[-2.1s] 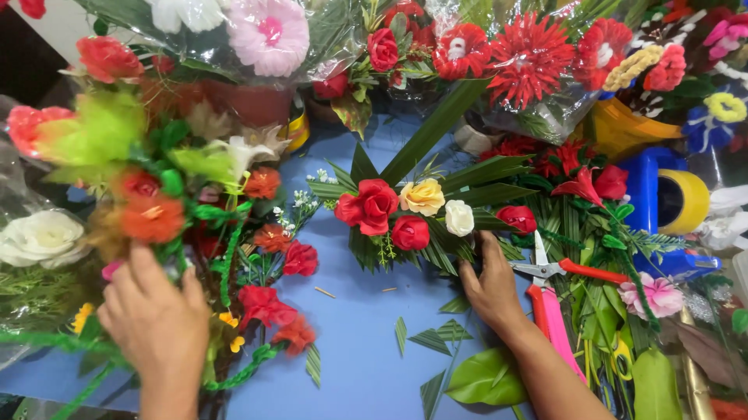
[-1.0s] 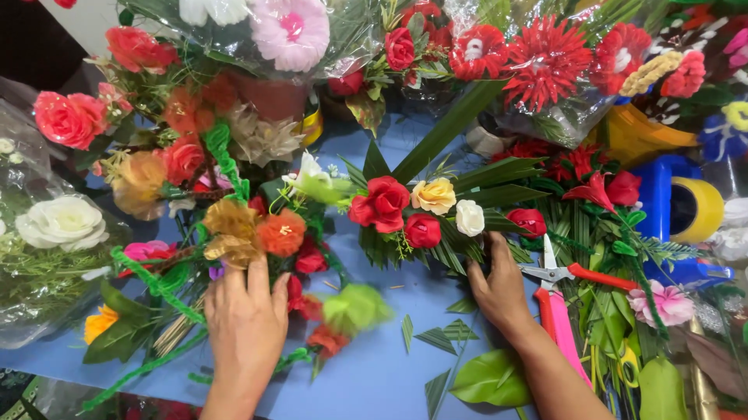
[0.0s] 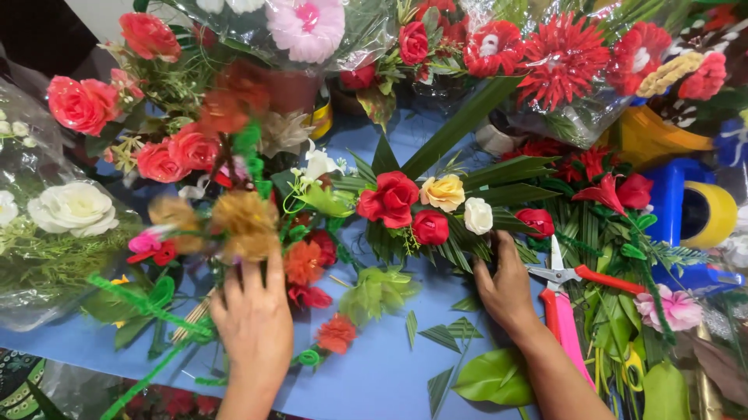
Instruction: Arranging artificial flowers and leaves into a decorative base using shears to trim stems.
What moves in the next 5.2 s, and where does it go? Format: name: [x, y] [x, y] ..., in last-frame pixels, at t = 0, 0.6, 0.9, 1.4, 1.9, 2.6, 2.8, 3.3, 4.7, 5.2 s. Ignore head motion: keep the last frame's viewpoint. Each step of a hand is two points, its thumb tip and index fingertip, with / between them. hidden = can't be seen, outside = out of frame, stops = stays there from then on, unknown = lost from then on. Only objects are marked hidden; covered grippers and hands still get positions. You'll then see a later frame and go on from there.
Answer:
yellow-orange flower with leafy stem: [118, 283] [118, 283] [118, 283] [100, 303] [90, 259] [363, 209] [380, 238] [479, 306] [489, 294] [492, 299]
orange mesh flower: [303, 262] [281, 265] [281, 265] [281, 265] [281, 265] [281, 265] [281, 265] [281, 265] [272, 247] [274, 254]
golden brown mesh flower: [243, 224] [171, 242] [141, 257] [147, 253] stops
green mesh flower with white center: hidden [236, 343] [236, 343] [236, 343] [236, 343] [236, 343] [236, 343] [236, 343] [175, 328] [194, 333]
left hand: [271, 281]/[271, 247] [205, 294]/[194, 279] [166, 306]/[157, 301] [156, 315]/[147, 305] [78, 305]/[82, 275] [251, 307]/[258, 287] [274, 310]/[285, 295] [375, 344]/[386, 338] [257, 285]/[269, 258] [370, 320]/[357, 280]
right hand: [478, 259]/[491, 233] [477, 259]/[492, 232] [480, 260]/[492, 231] [480, 261]/[492, 232] [480, 261]/[490, 233] [477, 260]/[491, 233] [487, 261]/[505, 236] [534, 257]/[548, 242] [447, 321]/[436, 288] [449, 330]/[440, 293]

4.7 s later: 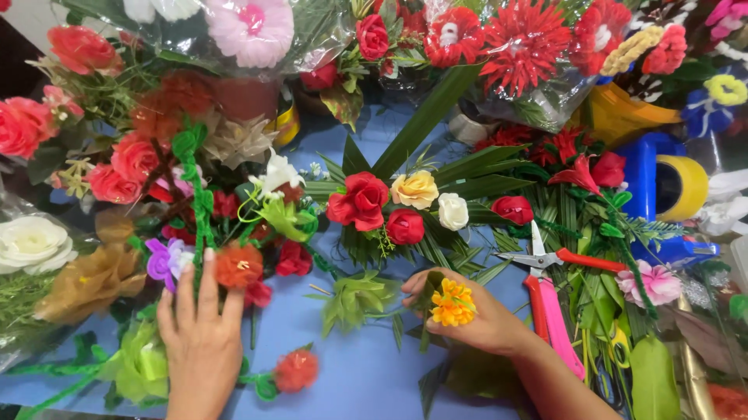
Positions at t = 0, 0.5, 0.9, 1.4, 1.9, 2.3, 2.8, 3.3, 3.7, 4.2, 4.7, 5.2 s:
yellow-orange flower with leafy stem: [452, 303] [455, 309] [483, 308] [498, 290] [509, 250] [497, 248] [507, 257] stops
small red rose: [404, 226] [404, 226] [404, 226] [404, 226] [404, 226] [404, 226] [404, 226] [404, 226] [415, 223] [427, 216] [427, 216] [417, 217]
rose and palm leaf arrangement: [402, 205] [402, 205] [402, 205] [402, 205] [402, 205] [402, 205] [402, 205] [402, 205] [407, 202] [415, 198] stops
large light green mesh flower: [358, 300] [358, 300] [358, 306] [158, 296] [125, 170] [118, 191] stops
small coral flower on green pipe-cleaner stem: [296, 370] [296, 370] [296, 370] [296, 370] [296, 370] [316, 342] [316, 329] [319, 328] [334, 320] [353, 313] [364, 320] [364, 320]
green mesh flower with white center: [138, 364] [162, 362] stops
left hand: [229, 305]/[239, 276] [346, 331]/[328, 292] [331, 322]/[340, 304] [111, 268]/[96, 244] [99, 173]/[93, 156] [271, 253]/[273, 201] [264, 230]/[267, 204] [331, 262]/[324, 222] [353, 251]/[358, 223] [359, 238]/[360, 229] [371, 244]/[376, 227] [376, 246]/[391, 224]
right hand: [425, 325]/[413, 290] [427, 334]/[416, 296] [452, 338]/[434, 307] [477, 318]/[466, 287] [492, 269]/[489, 244] [512, 264]/[503, 227] [482, 268]/[477, 255] [480, 251]/[476, 237] [476, 241]/[478, 224] [512, 231]/[510, 220] [446, 239]/[447, 209] [420, 234]/[420, 198]

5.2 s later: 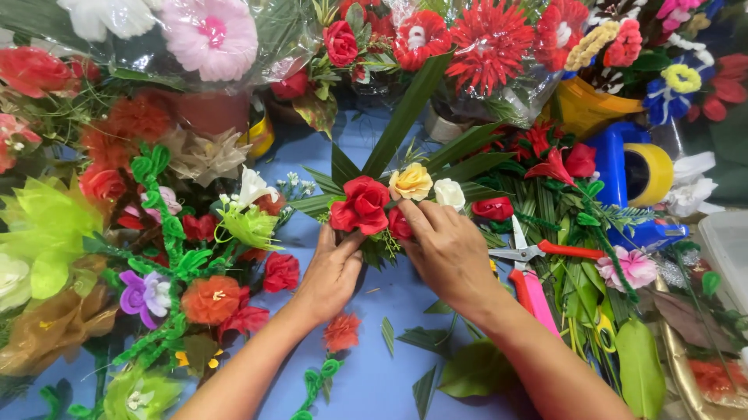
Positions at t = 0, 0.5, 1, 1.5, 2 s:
small red rose: [400, 223] [401, 222] [404, 224] [440, 233] [441, 328]
right hand: [404, 239]/[401, 203] [409, 232]/[402, 208] [411, 229]/[405, 216] [445, 244]/[439, 221] [437, 351]/[432, 313]

